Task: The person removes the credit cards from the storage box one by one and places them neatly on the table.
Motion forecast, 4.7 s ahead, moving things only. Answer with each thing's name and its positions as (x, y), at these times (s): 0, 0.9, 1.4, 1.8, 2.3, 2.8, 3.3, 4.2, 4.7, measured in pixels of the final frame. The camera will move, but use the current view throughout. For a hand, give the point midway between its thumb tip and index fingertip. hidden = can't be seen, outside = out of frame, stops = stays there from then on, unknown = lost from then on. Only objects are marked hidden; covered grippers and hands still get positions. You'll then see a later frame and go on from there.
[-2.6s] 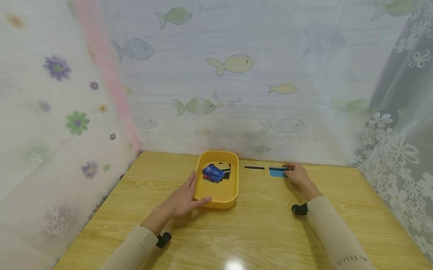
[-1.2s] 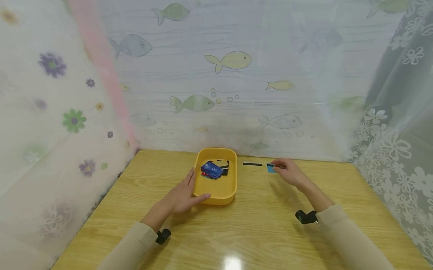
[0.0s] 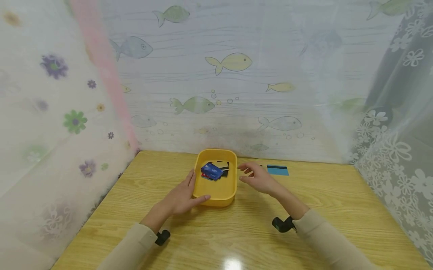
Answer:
right hand: (237, 172) (213, 174) (208, 170) (207, 170) (211, 169) (212, 173) (212, 171) (214, 167) (213, 165)

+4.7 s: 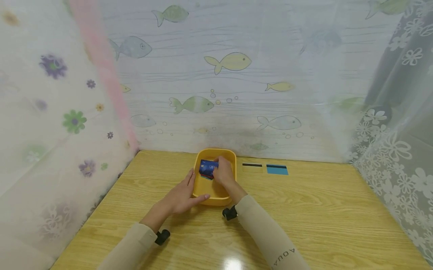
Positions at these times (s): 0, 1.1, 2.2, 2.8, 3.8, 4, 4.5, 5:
dark blue VIP card: (211, 168) (214, 165) (228, 166) (238, 166) (261, 167) (265, 167) (277, 169) (290, 168)
right hand: (213, 164) (217, 160) (232, 161) (242, 161) (264, 162) (268, 162) (281, 164) (293, 164)

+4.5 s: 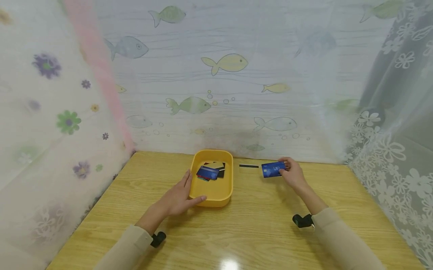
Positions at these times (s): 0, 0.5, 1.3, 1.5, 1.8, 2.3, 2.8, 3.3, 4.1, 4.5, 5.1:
dark blue VIP card: (274, 170) (287, 169) (299, 170) stops
right hand: (277, 165) (289, 165) (301, 167) (301, 168) (300, 169) (300, 170) (299, 170) (304, 166) (282, 165) (268, 167) (246, 171)

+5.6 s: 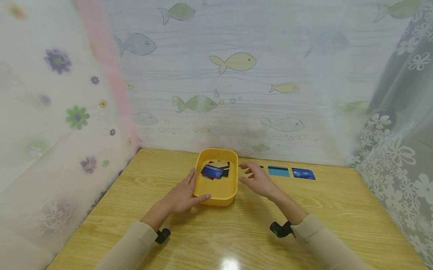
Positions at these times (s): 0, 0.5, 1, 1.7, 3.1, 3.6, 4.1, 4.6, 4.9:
right hand: (237, 171) (226, 177) (217, 178) (210, 171) (214, 172) (215, 174) (215, 169) (213, 165) (215, 162)

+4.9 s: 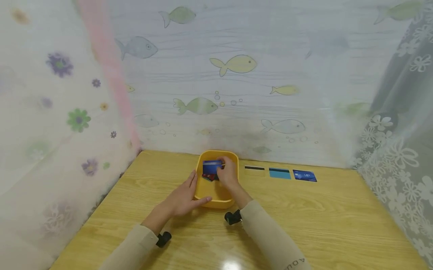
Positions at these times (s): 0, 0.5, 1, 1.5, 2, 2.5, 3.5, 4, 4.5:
blue card with silver stripe: (214, 167) (218, 165) (223, 166) (227, 168) (232, 168) (239, 169) (251, 171) (257, 174) (259, 181)
right hand: (216, 163) (221, 159) (227, 161) (231, 163) (236, 163) (242, 165) (255, 166) (261, 171) (263, 177)

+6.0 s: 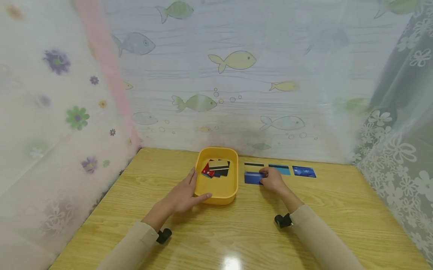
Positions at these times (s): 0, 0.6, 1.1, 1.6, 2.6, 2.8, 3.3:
right hand: (258, 176) (257, 177) (258, 176) (255, 172) (236, 169) (232, 169) (221, 168)

